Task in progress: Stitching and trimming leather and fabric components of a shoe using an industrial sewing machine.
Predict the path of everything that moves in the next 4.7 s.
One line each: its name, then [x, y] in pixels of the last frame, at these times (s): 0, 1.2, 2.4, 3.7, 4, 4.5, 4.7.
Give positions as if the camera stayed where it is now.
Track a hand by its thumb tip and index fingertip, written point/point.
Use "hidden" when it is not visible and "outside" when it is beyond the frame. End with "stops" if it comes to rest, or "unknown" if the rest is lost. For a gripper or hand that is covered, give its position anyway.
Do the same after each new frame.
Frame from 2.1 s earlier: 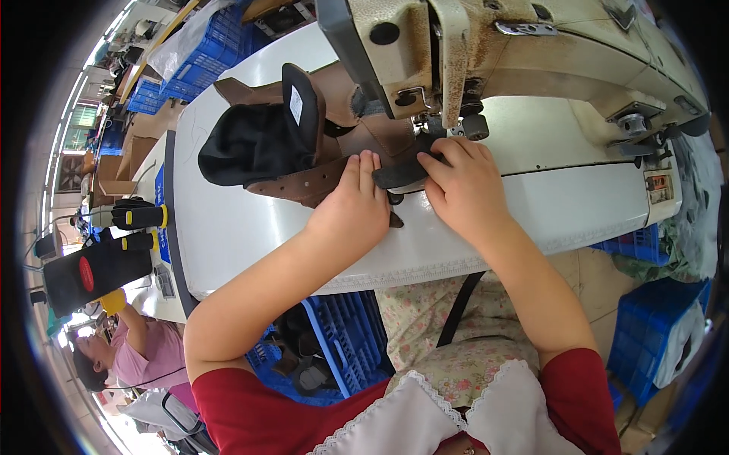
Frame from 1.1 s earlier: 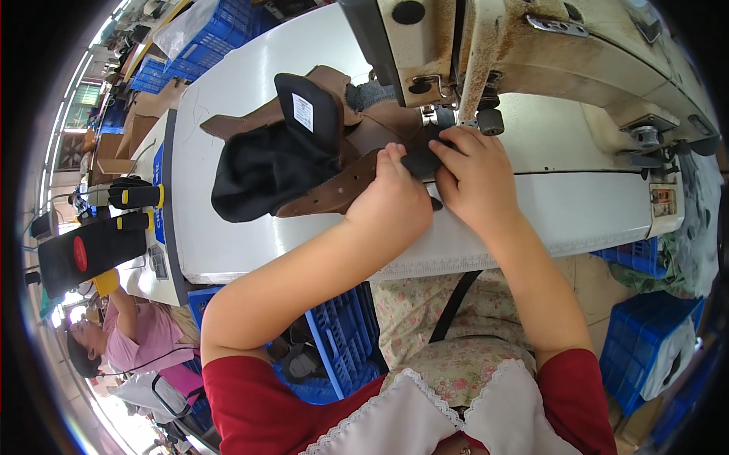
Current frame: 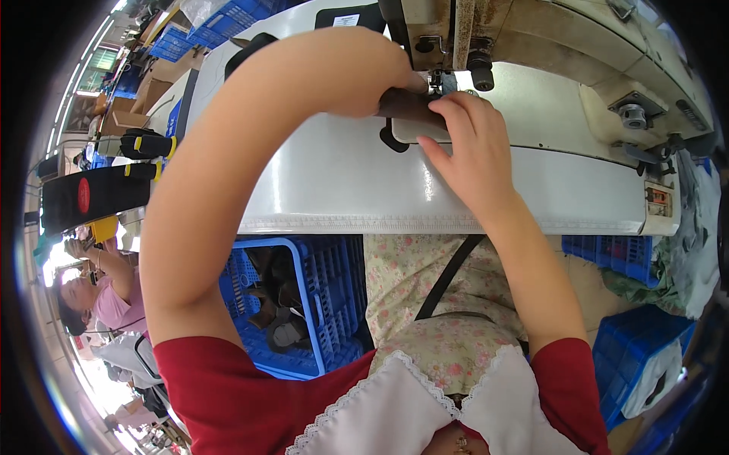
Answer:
brown leather shoe upper with black lining: [393, 97] [326, 57] [330, 73] [352, 125] [355, 143] stops
left hand: [365, 112]/[373, 95] [375, 98]/[415, 73] [365, 125]/[418, 94] [396, 178]/[398, 142] [395, 186]/[403, 154] stops
right hand: [432, 139]/[434, 109] [425, 127]/[427, 104] [397, 158]/[391, 159] [451, 168]/[439, 141] [461, 162]/[447, 137] stops

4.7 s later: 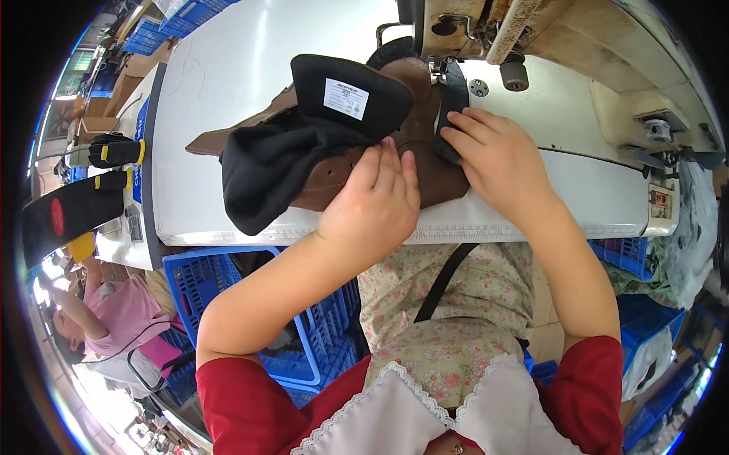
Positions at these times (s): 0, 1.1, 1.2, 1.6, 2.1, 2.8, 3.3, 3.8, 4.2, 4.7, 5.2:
brown leather shoe upper with black lining: [344, 139] [338, 122] [338, 122] [350, 126] [353, 125] [352, 117] [347, 92] [337, 81] stops
left hand: [391, 193]/[402, 156] [391, 174]/[401, 137] [393, 174]/[402, 137] [409, 169]/[415, 135] [416, 164]/[420, 130] [418, 151]/[423, 119] [407, 132]/[415, 99] [406, 130]/[418, 101] [400, 132]/[420, 103] [406, 136]/[444, 114] [408, 136]/[443, 114]
right hand: [468, 153]/[450, 130] [467, 136]/[446, 112] [468, 134]/[448, 111] [477, 125]/[454, 103] [477, 122]/[456, 110] [476, 112]/[458, 103] [469, 102]/[454, 92] [469, 101]/[453, 95] [480, 106]/[452, 95] [484, 110]/[452, 100] [488, 110]/[456, 102]

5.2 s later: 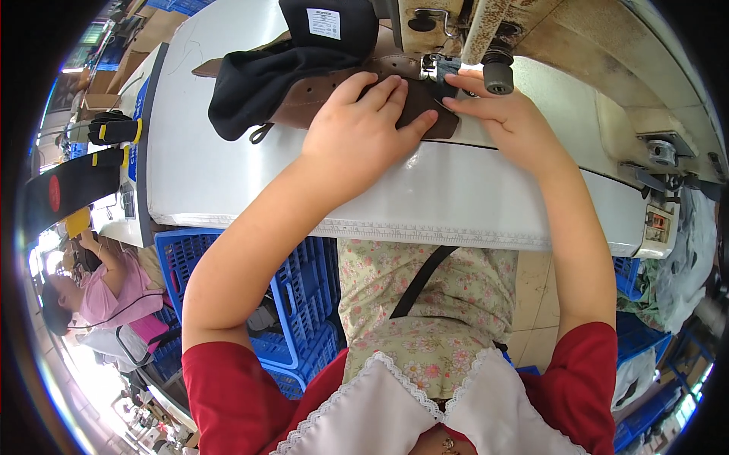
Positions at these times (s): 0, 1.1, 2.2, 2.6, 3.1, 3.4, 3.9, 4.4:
brown leather shoe upper with black lining: [325, 68] [322, 55] [324, 53] [322, 49] [324, 47] [329, 42] [358, 43] [360, 44]
left hand: [393, 131]/[431, 112] [386, 114]/[430, 98] [391, 110]/[419, 88] [379, 105]/[420, 85] [375, 105]/[416, 86] [381, 95]/[414, 83] [402, 109]/[425, 87] [422, 110]/[426, 94]
right hand: [481, 110]/[447, 100] [477, 96]/[451, 87] [477, 94]/[444, 83] [476, 95]/[447, 86] stops

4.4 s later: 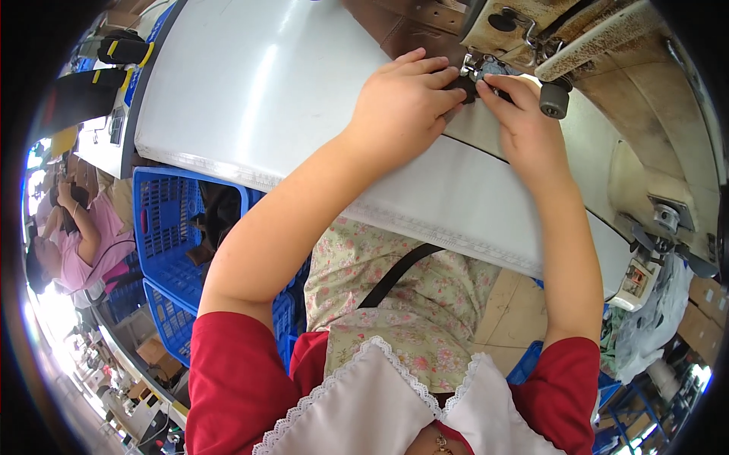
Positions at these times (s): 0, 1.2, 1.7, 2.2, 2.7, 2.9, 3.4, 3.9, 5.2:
brown leather shoe upper with black lining: [410, 23] [424, 22] [432, 17] [428, 10] [429, 5] [429, 3] [429, 1] [432, 2] outside
left hand: [451, 106]/[460, 92] [452, 93]/[455, 88] [449, 89]/[454, 85] [445, 90]/[451, 88] [449, 85]/[451, 80] [449, 82]/[452, 77] [442, 76]/[455, 71] [441, 78]/[453, 71] [439, 81]/[448, 74]
right hand: [507, 114]/[480, 88] [507, 110]/[484, 83] [506, 111]/[483, 85] [505, 113]/[484, 87] [505, 110]/[483, 82] [505, 110]/[483, 80] [504, 108]/[482, 75] [503, 109]/[483, 78] [490, 93]/[486, 81]

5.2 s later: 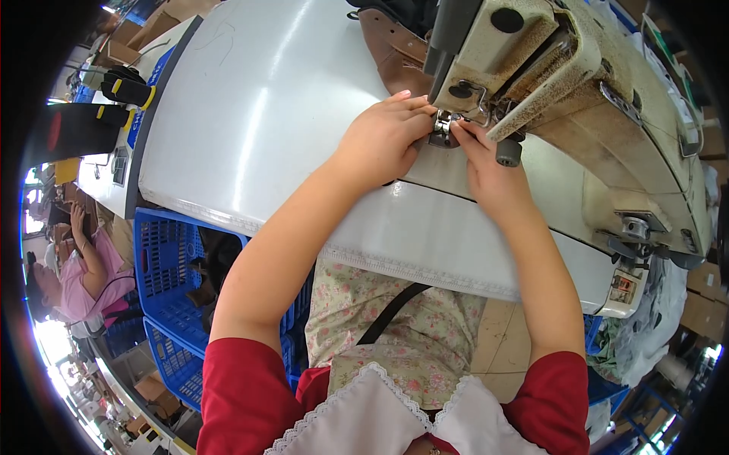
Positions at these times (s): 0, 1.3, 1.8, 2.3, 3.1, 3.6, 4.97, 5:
brown leather shoe upper with black lining: [399, 45] [372, 22] [377, 26] [382, 27] [373, 51] [376, 86] [319, 78] [313, 76]
orange-handled thread snips: [623, 284] [623, 284] [623, 284] [623, 284] [623, 284] [613, 279] [462, 167] [469, 165]
gray sewing machine handwheel: hidden [698, 244] [699, 247] [700, 247] [701, 259] stops
left hand: [418, 136]/[425, 128] [405, 132]/[419, 121] [403, 135]/[418, 124] [404, 136]/[422, 123] [379, 116]/[404, 103] [395, 106]/[403, 97] [392, 130]/[404, 100] [382, 127]/[393, 97]
right hand: [464, 141]/[459, 131] [683, 240]/[679, 234] [695, 227]/[689, 225] [692, 246]/[687, 238] [691, 261]/[690, 255] [614, 283]/[617, 276] [467, 145]/[475, 117] [465, 154]/[477, 124]

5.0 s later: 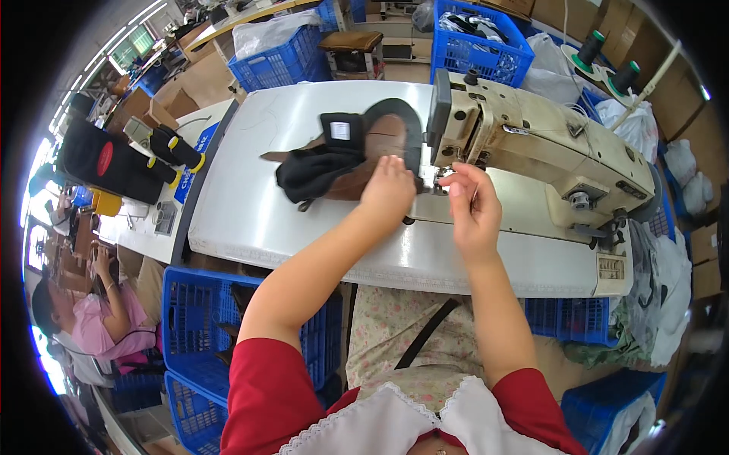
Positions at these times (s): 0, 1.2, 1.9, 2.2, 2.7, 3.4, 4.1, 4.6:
brown leather shoe upper with black lining: [345, 157] [300, 175] [228, 183] [239, 198] [268, 228] [258, 223] [237, 302] [246, 320]
orange-handled thread snips: [458, 189] [381, 195] [411, 238] [397, 262] [383, 281] [403, 275] [402, 308] [305, 386]
left hand: [397, 191]/[401, 169] [344, 211]/[352, 187] [175, 244]/[161, 213] [175, 258]/[157, 227] [190, 279]/[180, 251] [187, 270]/[172, 237] [169, 302]/[167, 274] [168, 317]/[170, 299]
right hand: [455, 186]/[458, 168] [396, 206]/[380, 189] [399, 253]/[397, 211] [387, 275]/[382, 244] [388, 291]/[382, 274] [410, 290]/[392, 273] [416, 317]/[391, 283] [314, 393]/[302, 376]

